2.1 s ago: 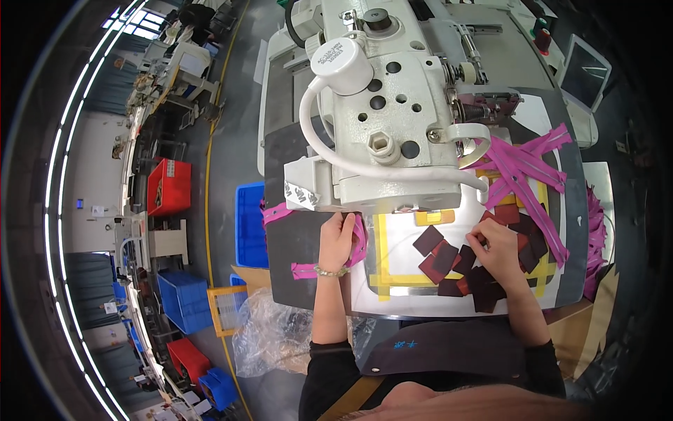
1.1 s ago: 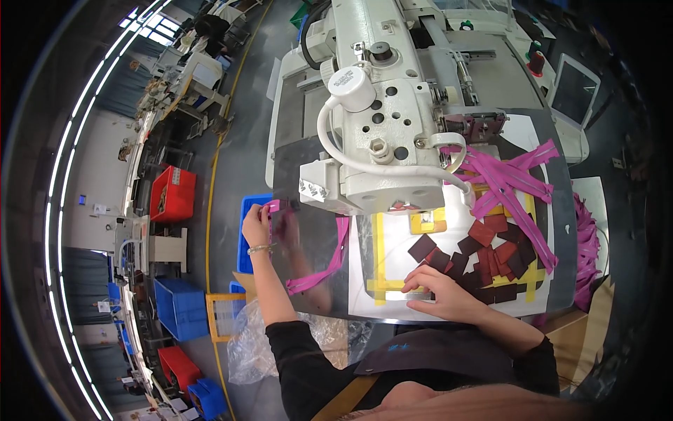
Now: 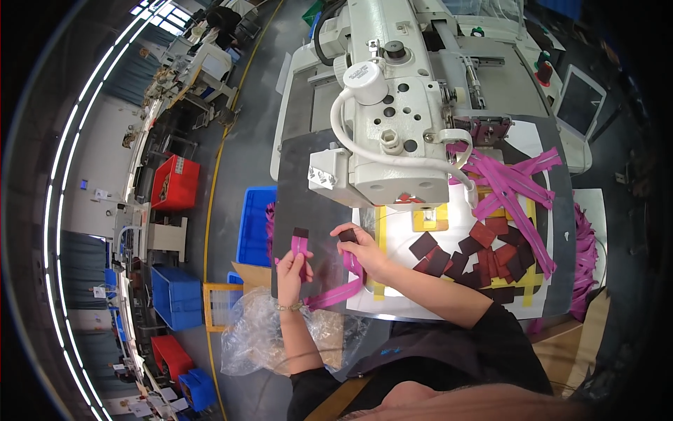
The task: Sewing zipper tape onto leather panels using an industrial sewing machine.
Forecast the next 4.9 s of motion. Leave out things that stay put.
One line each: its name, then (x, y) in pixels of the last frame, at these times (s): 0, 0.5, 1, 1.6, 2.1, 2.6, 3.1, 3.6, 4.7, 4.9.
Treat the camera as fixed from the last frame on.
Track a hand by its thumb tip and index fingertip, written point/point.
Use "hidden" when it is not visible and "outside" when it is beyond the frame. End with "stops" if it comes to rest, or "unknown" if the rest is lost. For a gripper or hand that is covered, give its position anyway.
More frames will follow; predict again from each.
pink zipper with dark leather end tab: (353, 282) (368, 286) (369, 288) (401, 291) (398, 287) (397, 276) stops
pink zipper with dark leather end tab: (301, 261) (320, 234) stops
pink zipper with dark leather end tab: (270, 219) (269, 219) (259, 221) (310, 235) stops
left hand: (300, 253)/(309, 256) (271, 221)/(267, 210) (238, 205)/(235, 202) (379, 264)/(378, 259) (386, 254)/(384, 251) (381, 220)/(382, 223) (369, 217)/(372, 225) (387, 237)/(383, 246) stops
right hand: (340, 245)/(335, 234) (350, 244)/(337, 237) (363, 241)/(347, 232) (397, 263)/(396, 247) (399, 261)/(396, 247) (397, 245)/(393, 229) (402, 251)/(394, 234) (406, 241)/(398, 231) (405, 247)/(399, 232) (405, 246)/(399, 231)

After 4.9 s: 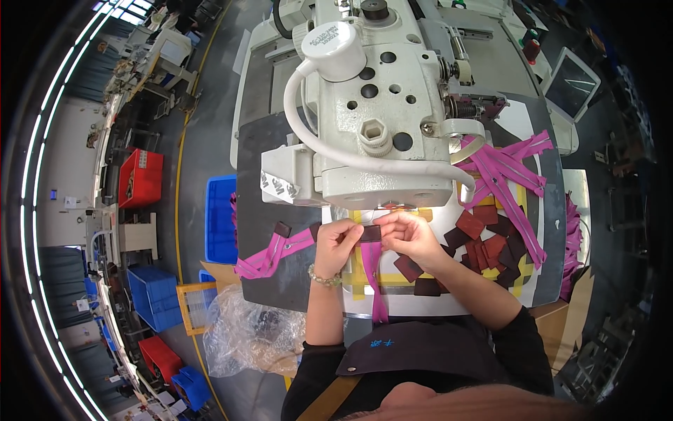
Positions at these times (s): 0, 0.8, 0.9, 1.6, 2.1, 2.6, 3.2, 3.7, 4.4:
pink zipper with dark leather end tab: (373, 280) (372, 281) (371, 280) (318, 287) hidden hidden hidden hidden hidden
small dark maroon leather piece: (423, 255) (423, 255) (423, 255) (423, 255) (423, 255) (423, 255) (421, 257) (428, 262) (433, 287)
left hand: (360, 226)/(360, 237) (364, 227)/(361, 238) (364, 227)/(361, 238) (323, 266)/(327, 244) (231, 248)/(212, 231) (265, 242)/(257, 231) (412, 268)/(417, 244) (427, 276)/(425, 269) (427, 299)/(430, 288)
right hand: (384, 241)/(376, 224) (384, 239)/(377, 223) (385, 239)/(377, 223) (380, 237)/(371, 227) (355, 273)/(348, 268) (459, 305)/(451, 289) (468, 276)/(483, 242) (461, 290)/(457, 282) (437, 287)/(437, 288)

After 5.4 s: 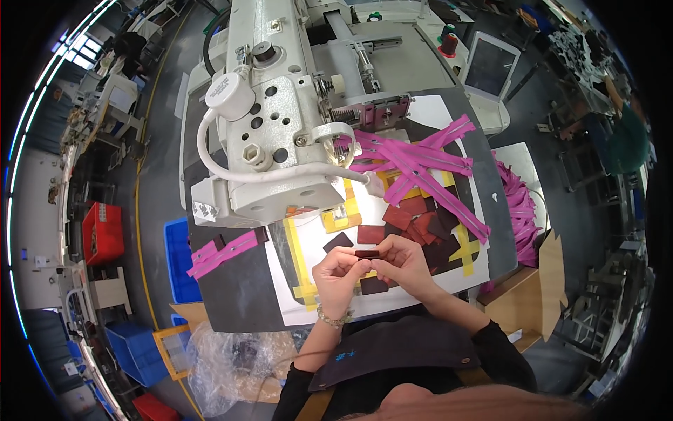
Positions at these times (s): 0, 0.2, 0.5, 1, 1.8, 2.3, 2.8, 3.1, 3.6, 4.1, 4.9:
small dark maroon leather piece: (367, 254) (367, 257) (366, 252) (367, 247) (369, 248) (368, 246) (369, 247) (369, 247) (343, 237) (340, 213) hidden
left hand: (365, 262)/(361, 264) (364, 261)/(358, 267) (365, 256)/(357, 263) (367, 252)/(358, 258) (367, 249)/(369, 254) (369, 249)/(370, 251) (371, 248)/(369, 253) (371, 249)/(366, 257) (341, 247)/(335, 248) (340, 234)/(337, 215) (343, 234)/(340, 214)
right hand: (372, 265)/(373, 257) (372, 267)/(373, 259) (370, 259)/(372, 254) (371, 254)/(372, 253) (374, 251)/(375, 251) (375, 250)/(376, 251) (376, 249)/(379, 251) (375, 249)/(378, 253) (348, 242)/(356, 245) (341, 206)/(346, 210) (349, 211)/(357, 211)

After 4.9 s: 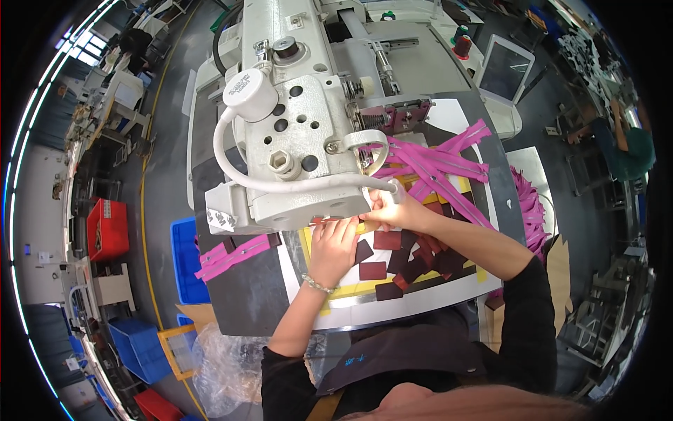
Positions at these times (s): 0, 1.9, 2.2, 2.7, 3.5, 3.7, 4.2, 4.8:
plain pink zipper: (453, 196) (453, 196) (444, 195) (438, 193) (430, 203) (439, 215) (439, 224) (412, 210)
left hand: (357, 238)/(355, 218) (316, 256)/(314, 245) (313, 255)/(309, 245) (318, 246)/(317, 237) (421, 232)/(431, 214) (408, 232)/(412, 219) (415, 234)/(421, 220) (380, 248)/(382, 234)
right hand: (365, 215)/(373, 215) (395, 224)/(390, 214) (447, 204)/(455, 192) (456, 210)/(464, 200) (460, 218)/(459, 209) (475, 217)/(468, 207) (464, 240)/(451, 230) (442, 206)/(425, 199)

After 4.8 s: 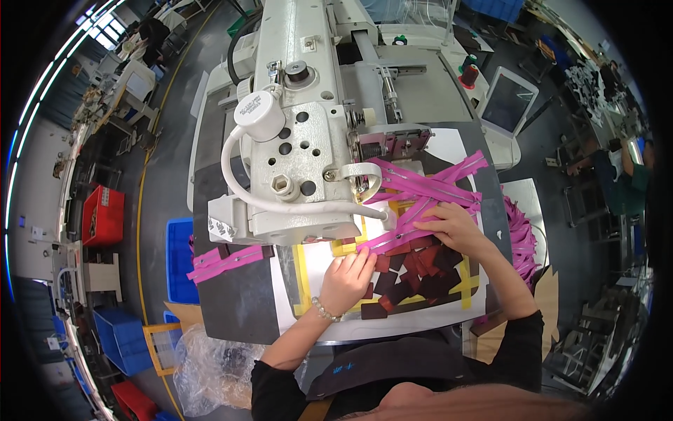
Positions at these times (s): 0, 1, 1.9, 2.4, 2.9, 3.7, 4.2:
plain pink zipper: (405, 234) (404, 228) (422, 223) (426, 225) (434, 225) (432, 221) (442, 222)
left hand: (369, 269)/(372, 255) (348, 268)/(350, 263) (356, 276)/(358, 266) (363, 285)/(363, 270) (349, 282)/(358, 267) (363, 280)/(369, 259) (359, 281)/(366, 265)
right hand: (433, 233)/(417, 226) (413, 232)/(400, 220) (390, 247)/(376, 238) (399, 246)/(387, 242) (398, 248)/(386, 241) stops

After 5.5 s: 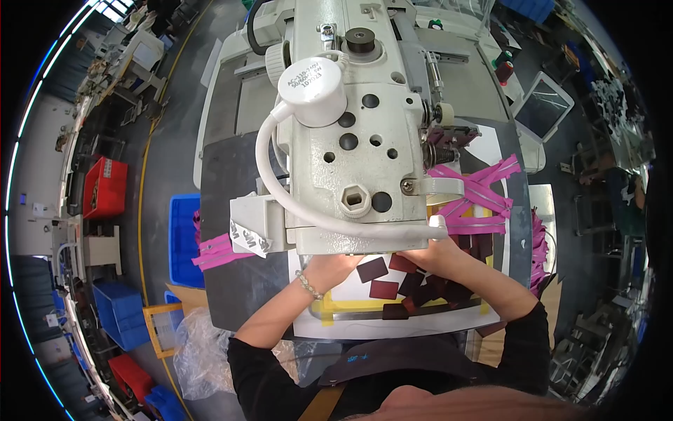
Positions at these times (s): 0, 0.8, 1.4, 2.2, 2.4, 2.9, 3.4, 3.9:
left hand: (362, 254)/(368, 243) (362, 252)/(373, 240) (368, 252)/(374, 243) (362, 253)/(360, 237) (362, 253)/(363, 236) (361, 250)/(367, 232) stops
right hand: (406, 249)/(400, 240) (406, 250)/(395, 240) (404, 250)/(393, 239) (388, 255)/(385, 237) (388, 255)/(385, 237) (388, 255)/(386, 237) (387, 255)/(387, 247) (388, 253)/(384, 239)

